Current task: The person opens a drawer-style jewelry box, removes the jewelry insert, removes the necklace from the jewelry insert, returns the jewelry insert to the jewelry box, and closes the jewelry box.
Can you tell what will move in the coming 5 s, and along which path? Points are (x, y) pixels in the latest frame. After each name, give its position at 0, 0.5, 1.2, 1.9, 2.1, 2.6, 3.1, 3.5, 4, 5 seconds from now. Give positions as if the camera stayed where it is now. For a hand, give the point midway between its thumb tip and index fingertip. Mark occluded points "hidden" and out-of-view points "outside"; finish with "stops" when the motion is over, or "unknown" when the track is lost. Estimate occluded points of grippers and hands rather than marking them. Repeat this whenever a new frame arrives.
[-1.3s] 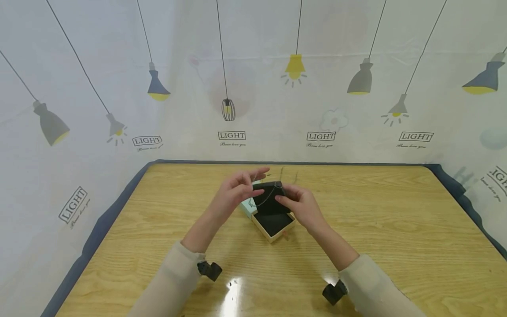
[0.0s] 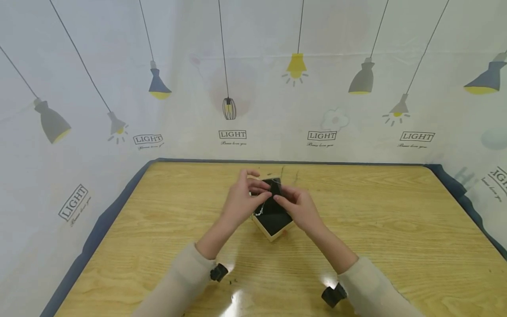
black foam jewelry insert: (271, 195) (269, 199) (269, 200) (267, 204) (267, 205) (267, 206) (268, 205) stops
thin silver necklace: (262, 205) (260, 207) (263, 206) (259, 203) (260, 200) (257, 196) (248, 192) (239, 187) (226, 180) (192, 186)
left hand: (266, 183) (265, 188) (265, 189) (262, 181) (263, 180) (261, 175) (252, 171) (243, 166) (229, 158) (195, 164)
right hand: (272, 189) (269, 193) (271, 193) (269, 196) (270, 197) (271, 197) (274, 197) (276, 197) stops

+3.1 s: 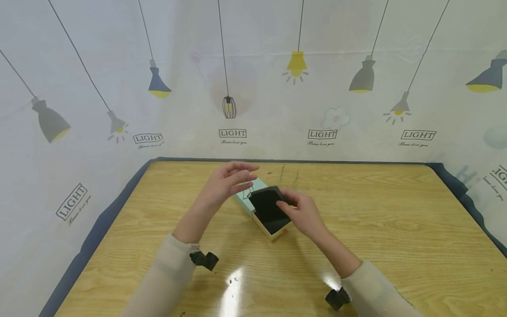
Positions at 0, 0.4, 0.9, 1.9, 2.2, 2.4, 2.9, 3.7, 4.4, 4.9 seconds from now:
black foam jewelry insert: (268, 204) (269, 204) (270, 204) (272, 204) (273, 205) (274, 205) (275, 207) stops
thin silver necklace: (248, 191) (239, 186) (226, 180) (192, 185) (187, 192) (187, 195) (186, 200) (186, 201) (182, 200) (181, 202)
left hand: (252, 170) (243, 165) (229, 157) (195, 163) (189, 171) (189, 174) (189, 181) (184, 186) (176, 194) (175, 193)
right hand: (275, 196) (276, 196) (278, 196) (279, 197) (281, 197) (281, 197) stops

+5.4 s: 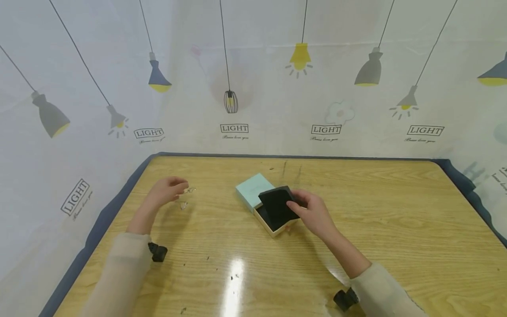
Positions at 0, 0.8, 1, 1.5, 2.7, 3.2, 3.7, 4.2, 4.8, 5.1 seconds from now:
black foam jewelry insert: (279, 204) (275, 207) (277, 209) (278, 211) (276, 211) (273, 212) (273, 212) (271, 210) stops
tan jewelry box drawer with black lining: (274, 222) (275, 222) (276, 223) (276, 222) (276, 216) (273, 216) (272, 215) (270, 213) stops
left hand: (192, 181) (265, 204) (270, 209) (269, 209) (269, 208) (260, 202) stops
right hand: (286, 196) (284, 192) (284, 193) (283, 199) (277, 209) (274, 216) (273, 216) (271, 213) (276, 205) (276, 206)

